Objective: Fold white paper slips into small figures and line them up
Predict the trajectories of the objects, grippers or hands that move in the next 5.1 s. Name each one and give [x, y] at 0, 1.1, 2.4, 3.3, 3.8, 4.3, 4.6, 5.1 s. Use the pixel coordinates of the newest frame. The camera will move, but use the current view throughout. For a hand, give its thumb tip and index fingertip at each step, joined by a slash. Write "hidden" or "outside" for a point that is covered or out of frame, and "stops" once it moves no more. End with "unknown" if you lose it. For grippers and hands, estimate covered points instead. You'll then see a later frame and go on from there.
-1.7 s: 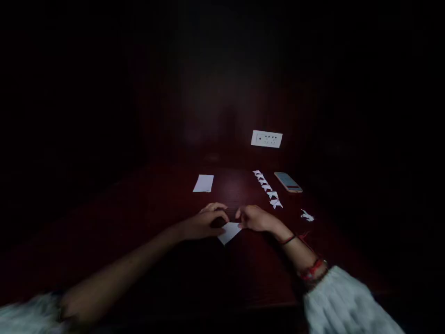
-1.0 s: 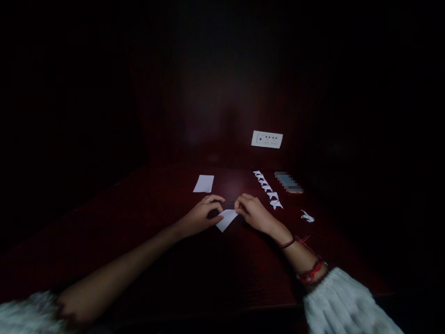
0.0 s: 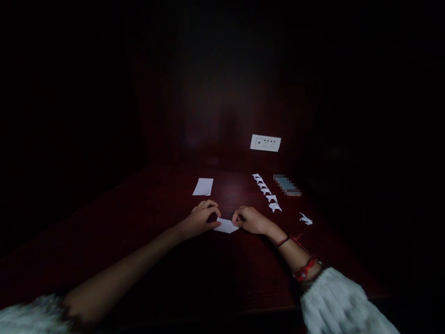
white paper slip: [226, 225] [229, 228] [227, 216] [217, 206] [232, 217] [235, 219] stops
left hand: [220, 224]/[220, 218] [223, 224]/[221, 219] [223, 209]/[224, 210] [208, 198]/[208, 202] [222, 218]/[221, 216] [222, 228]/[233, 227] [216, 231]/[234, 226] [217, 231]/[234, 225]
right hand: [236, 224]/[233, 224] [235, 223]/[233, 224] [231, 211]/[228, 212] [244, 203]/[243, 205] [240, 209]/[241, 207] [238, 211]/[233, 212] [235, 217]/[230, 219] [234, 220]/[229, 223]

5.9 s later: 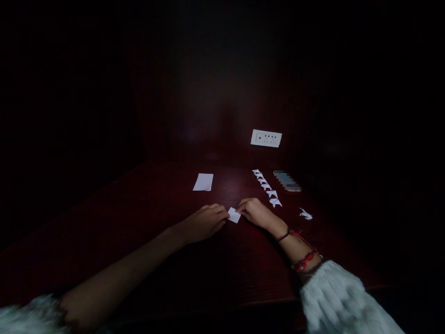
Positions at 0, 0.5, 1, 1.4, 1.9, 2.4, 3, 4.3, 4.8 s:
white paper slip: [234, 215] [235, 214] [234, 215] [234, 215] [234, 214] [230, 219] [226, 212] [222, 208] [227, 206]
left hand: [225, 222]/[232, 220] [231, 224]/[235, 215] [231, 224]/[234, 216] [230, 222]/[233, 216] [228, 220]/[233, 216] [227, 211]/[228, 210] [225, 203]/[228, 205] [220, 199]/[223, 202] [221, 207]/[220, 208]
right hand: [240, 212]/[235, 215] [241, 210]/[237, 212] [239, 212]/[233, 211] [245, 211]/[238, 211] [241, 208]/[239, 207] [235, 213]/[235, 212] [231, 205]/[229, 207] [230, 207]/[230, 208] [232, 208]/[229, 193]

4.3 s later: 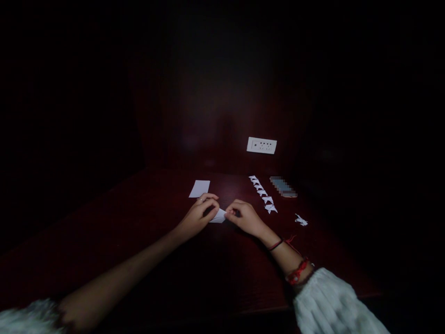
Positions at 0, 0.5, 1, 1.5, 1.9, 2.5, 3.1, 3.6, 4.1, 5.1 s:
white paper slip: [218, 216] [223, 215] [224, 218] [225, 215] [223, 215] [221, 217] [227, 218] [231, 218] [229, 223] [222, 220]
left hand: [216, 208]/[219, 210] [217, 215]/[216, 216] [219, 214]/[217, 217] [218, 217]/[215, 218] [218, 216]/[220, 212] [218, 212]/[219, 214] [224, 232]/[231, 222] [224, 229]/[225, 231] [221, 233]/[227, 228] [206, 213]/[214, 206]
right hand: [227, 215]/[226, 216] [229, 216]/[225, 201] [227, 219]/[224, 207] [238, 210]/[227, 197] [231, 212]/[226, 203] [228, 220]/[225, 208] [234, 213]/[232, 206] [237, 214]/[234, 202] [236, 219]/[232, 218] [236, 227]/[233, 218]

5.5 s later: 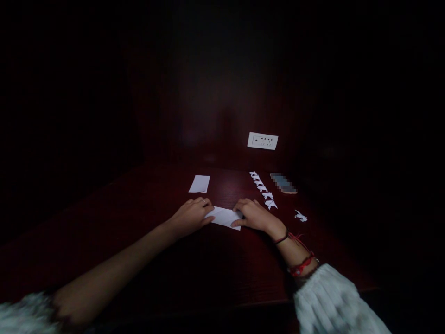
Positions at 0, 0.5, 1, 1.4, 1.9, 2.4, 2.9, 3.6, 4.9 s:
left hand: [214, 217]/[216, 211] [213, 219]/[215, 204] [217, 209]/[212, 193] [219, 214]/[215, 194] [219, 213]/[221, 191] [218, 214]/[220, 191] [217, 214]/[225, 190] [220, 216]/[226, 195] [221, 217]/[228, 203]
right hand: [233, 228]/[233, 212] [232, 235]/[222, 216] [227, 225]/[225, 204] [232, 215]/[230, 196] [231, 214]/[229, 197] [235, 203]/[234, 208] [234, 207]/[232, 209] [234, 209]/[229, 196] [235, 211]/[229, 210]

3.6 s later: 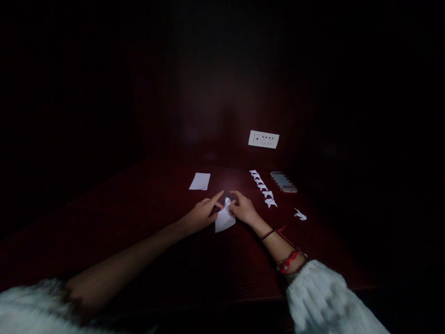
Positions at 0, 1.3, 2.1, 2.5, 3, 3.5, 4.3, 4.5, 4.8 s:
white paper slip: [225, 217] [225, 218] [218, 212] [221, 211] [215, 215] [217, 210] [220, 205] stops
left hand: [218, 213]/[225, 192] [219, 214]/[226, 200] [220, 208]/[219, 204] [220, 205]/[221, 202] [221, 206]/[221, 202] [221, 205]/[224, 203] [224, 205]/[224, 200] [224, 204]/[224, 198] [220, 201]/[223, 197]
right hand: [232, 207]/[228, 193] [233, 208]/[227, 207] [229, 207]/[226, 202] [225, 203]/[224, 203] [227, 202]/[223, 201] [224, 203]/[225, 202] [227, 200]/[225, 196] stops

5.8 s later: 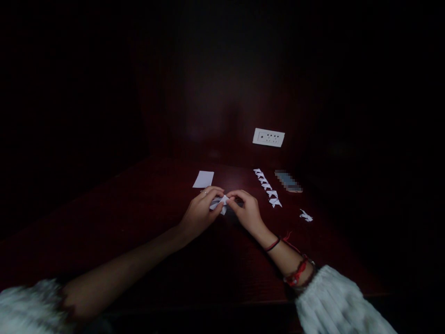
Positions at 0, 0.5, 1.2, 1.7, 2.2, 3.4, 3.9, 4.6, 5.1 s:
white paper slip: [220, 204] [222, 207] [223, 207] [222, 212] [218, 212] [221, 214] [224, 210] [222, 210] [223, 204]
right hand: [230, 201]/[226, 198] [230, 199]/[226, 194] [230, 200]/[227, 199] [230, 199]/[228, 201] [228, 205]/[227, 203] [228, 204]/[231, 207] [231, 200]/[232, 204] [229, 202]/[229, 201] [231, 201]/[230, 193]

